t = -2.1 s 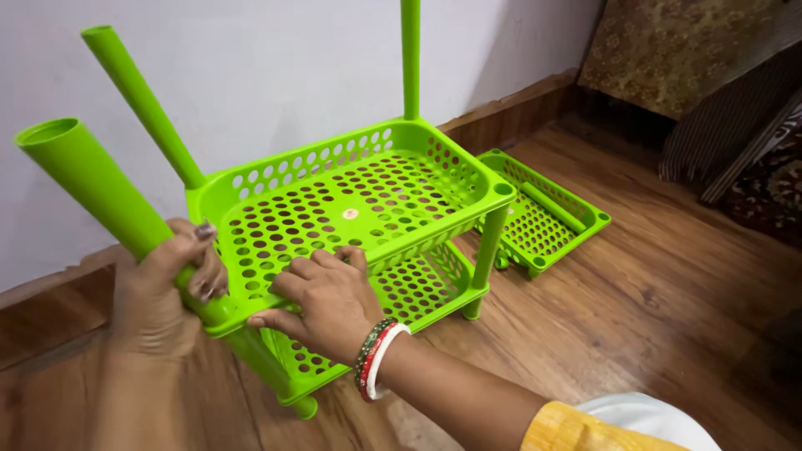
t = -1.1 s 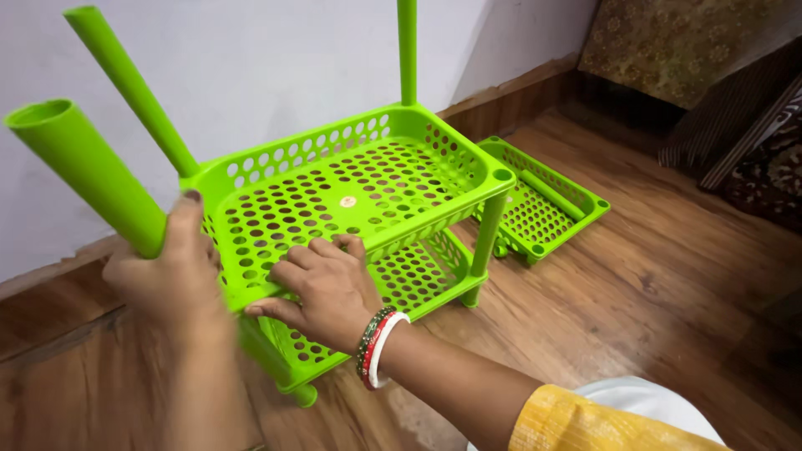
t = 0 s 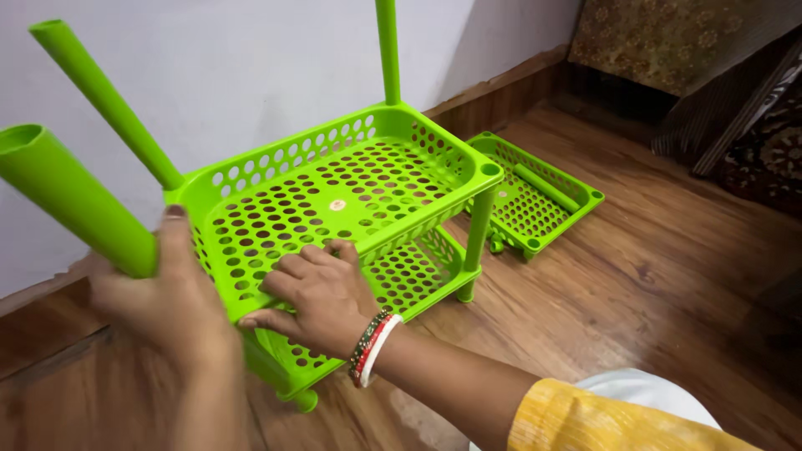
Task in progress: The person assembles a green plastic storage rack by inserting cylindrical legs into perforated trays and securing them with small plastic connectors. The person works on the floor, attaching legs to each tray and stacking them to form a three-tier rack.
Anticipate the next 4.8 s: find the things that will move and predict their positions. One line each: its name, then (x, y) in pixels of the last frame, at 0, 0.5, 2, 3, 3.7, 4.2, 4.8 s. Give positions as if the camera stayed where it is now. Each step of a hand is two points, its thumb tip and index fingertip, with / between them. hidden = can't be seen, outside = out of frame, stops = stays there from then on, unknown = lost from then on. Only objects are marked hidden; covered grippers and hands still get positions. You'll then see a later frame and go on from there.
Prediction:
green plastic tube leg: (110, 228) (103, 230) (119, 255) (110, 249) (121, 240) (109, 227) (108, 229)
left hand: (173, 221)/(174, 243) (175, 228)/(169, 247) (163, 236)/(163, 241) (153, 208)/(149, 230) (141, 229)/(134, 235) (115, 219)/(152, 240) (177, 219)/(176, 236)

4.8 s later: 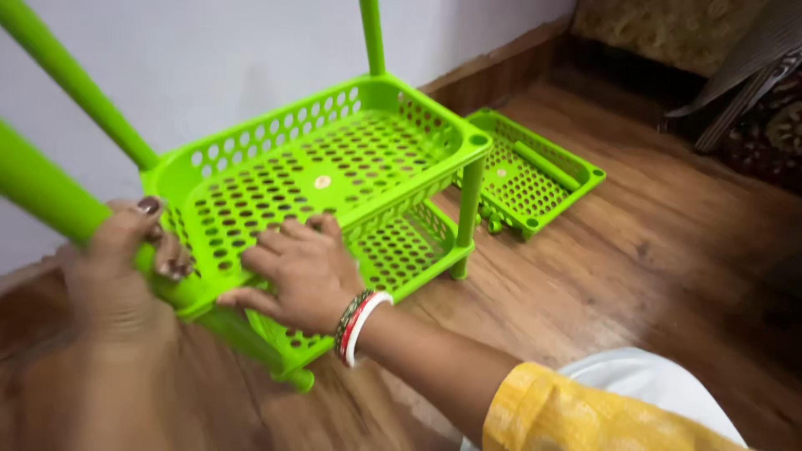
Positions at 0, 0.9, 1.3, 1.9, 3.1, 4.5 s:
green plastic tube leg: (73, 213) (65, 220) (59, 229) (100, 234) (81, 222) (85, 230)
left hand: (150, 202)/(150, 220) (107, 198)/(89, 209) (117, 199)/(107, 210) (145, 204)/(94, 214) (138, 205)/(131, 226) (149, 218)/(125, 225)

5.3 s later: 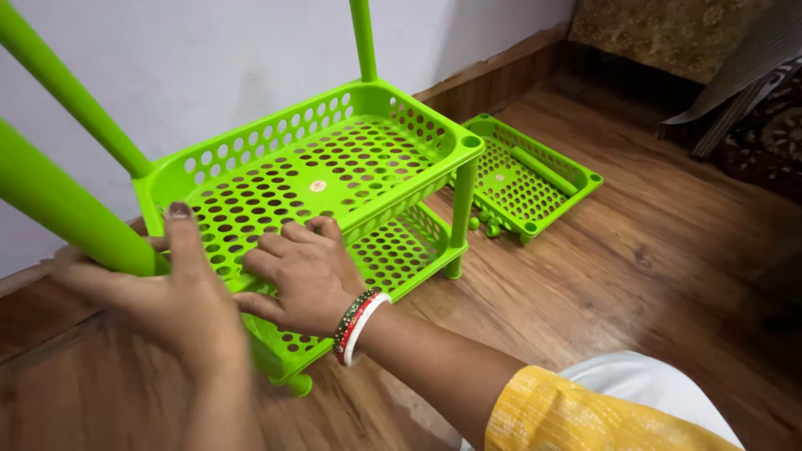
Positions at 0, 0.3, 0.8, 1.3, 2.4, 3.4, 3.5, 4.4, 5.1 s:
green plastic tube leg: (85, 223) (71, 218) (90, 189) (93, 182) (115, 186) (122, 191) (112, 186) (130, 183) (130, 190)
left hand: (157, 217)/(133, 228) (161, 226)/(160, 242) (220, 298)/(199, 265) (221, 291)/(198, 270) (233, 286)/(213, 262) (235, 288)/(209, 259) (232, 286)/(207, 258) (245, 284)/(197, 261) (235, 282)/(200, 262)
right hand: (229, 309)/(255, 271) (224, 314)/(257, 275) (157, 286)/(136, 235) (126, 293)/(120, 225) (154, 293)/(146, 235) (160, 295)/(141, 230) (170, 287)/(142, 237) (172, 284)/(197, 226) (168, 280)/(173, 231)

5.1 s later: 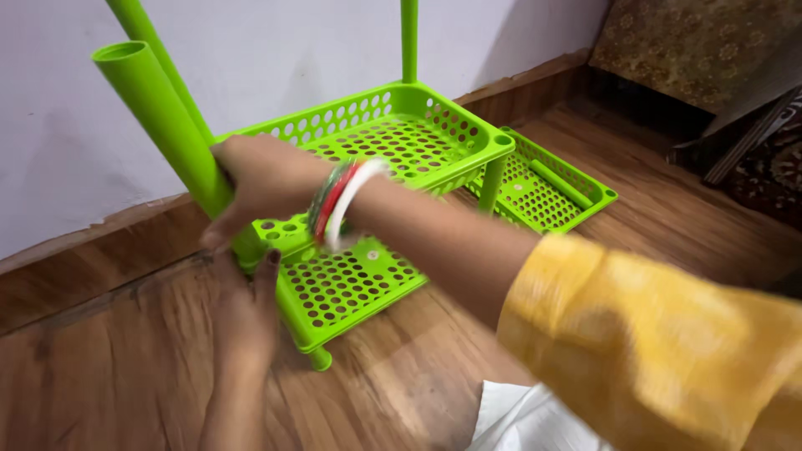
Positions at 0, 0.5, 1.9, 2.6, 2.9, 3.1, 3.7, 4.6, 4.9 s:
right hand: (211, 239)/(217, 197) (202, 241)/(208, 181) (204, 243)/(217, 199) (197, 240)/(228, 184) (194, 246)/(183, 185) (198, 245)/(223, 198) (208, 244)/(244, 206) (207, 241)/(203, 192) (205, 246)/(239, 198)

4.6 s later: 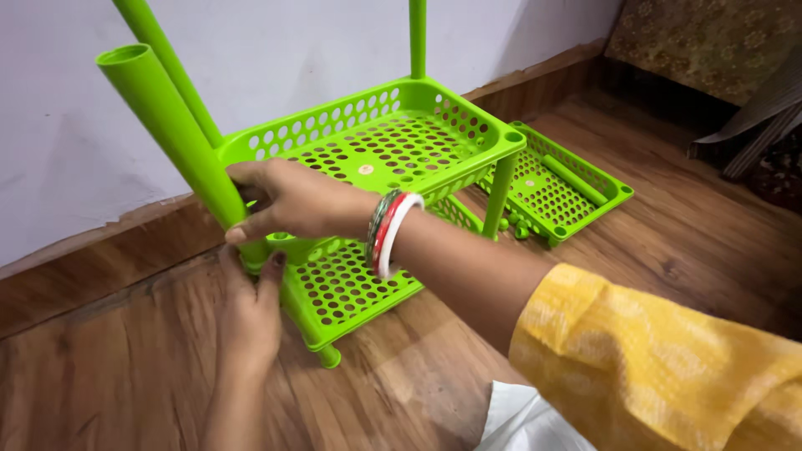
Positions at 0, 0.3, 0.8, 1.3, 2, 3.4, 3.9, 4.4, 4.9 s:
green plastic tube leg: (188, 153) (195, 154) (193, 156) (186, 152) (133, 208) hidden hidden hidden hidden
green plastic tube leg: (574, 179) (574, 179) (574, 179) (574, 179) (574, 179) (574, 179) (573, 174) (566, 183) (558, 159)
left hand: (275, 256)/(243, 234) (277, 258)/(241, 236) (276, 256)/(229, 224) (271, 258)/(225, 233) (216, 271)/(196, 249) (565, 186)/(538, 151) (575, 199)/(542, 163) (570, 203)/(538, 166) (567, 195)/(544, 171)
right hand: (224, 238)/(220, 190) (222, 243)/(254, 196) (219, 245)/(248, 206) (221, 239)/(247, 197) (427, 201)/(424, 147) (564, 197)/(564, 192) (577, 200)/(578, 182) (587, 207)/(584, 206) (577, 188)/(557, 199)

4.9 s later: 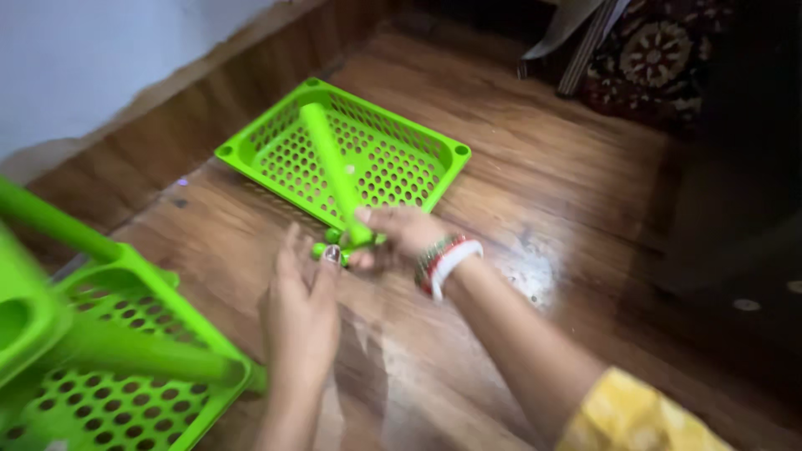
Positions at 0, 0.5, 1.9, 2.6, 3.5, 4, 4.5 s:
green plastic tube leg: (335, 173) (194, 169) outside outside outside outside outside
left hand: (329, 254)/(293, 219) (139, 352)/(120, 305) (65, 314)/(67, 252) (69, 314)/(54, 251) (55, 313)/(61, 256) (57, 307)/(68, 254) (60, 306)/(68, 252)
right hand: (365, 213)/(351, 226) (191, 328)/(181, 268) (59, 276)/(72, 207) (22, 266)/(17, 167) outside outside outside

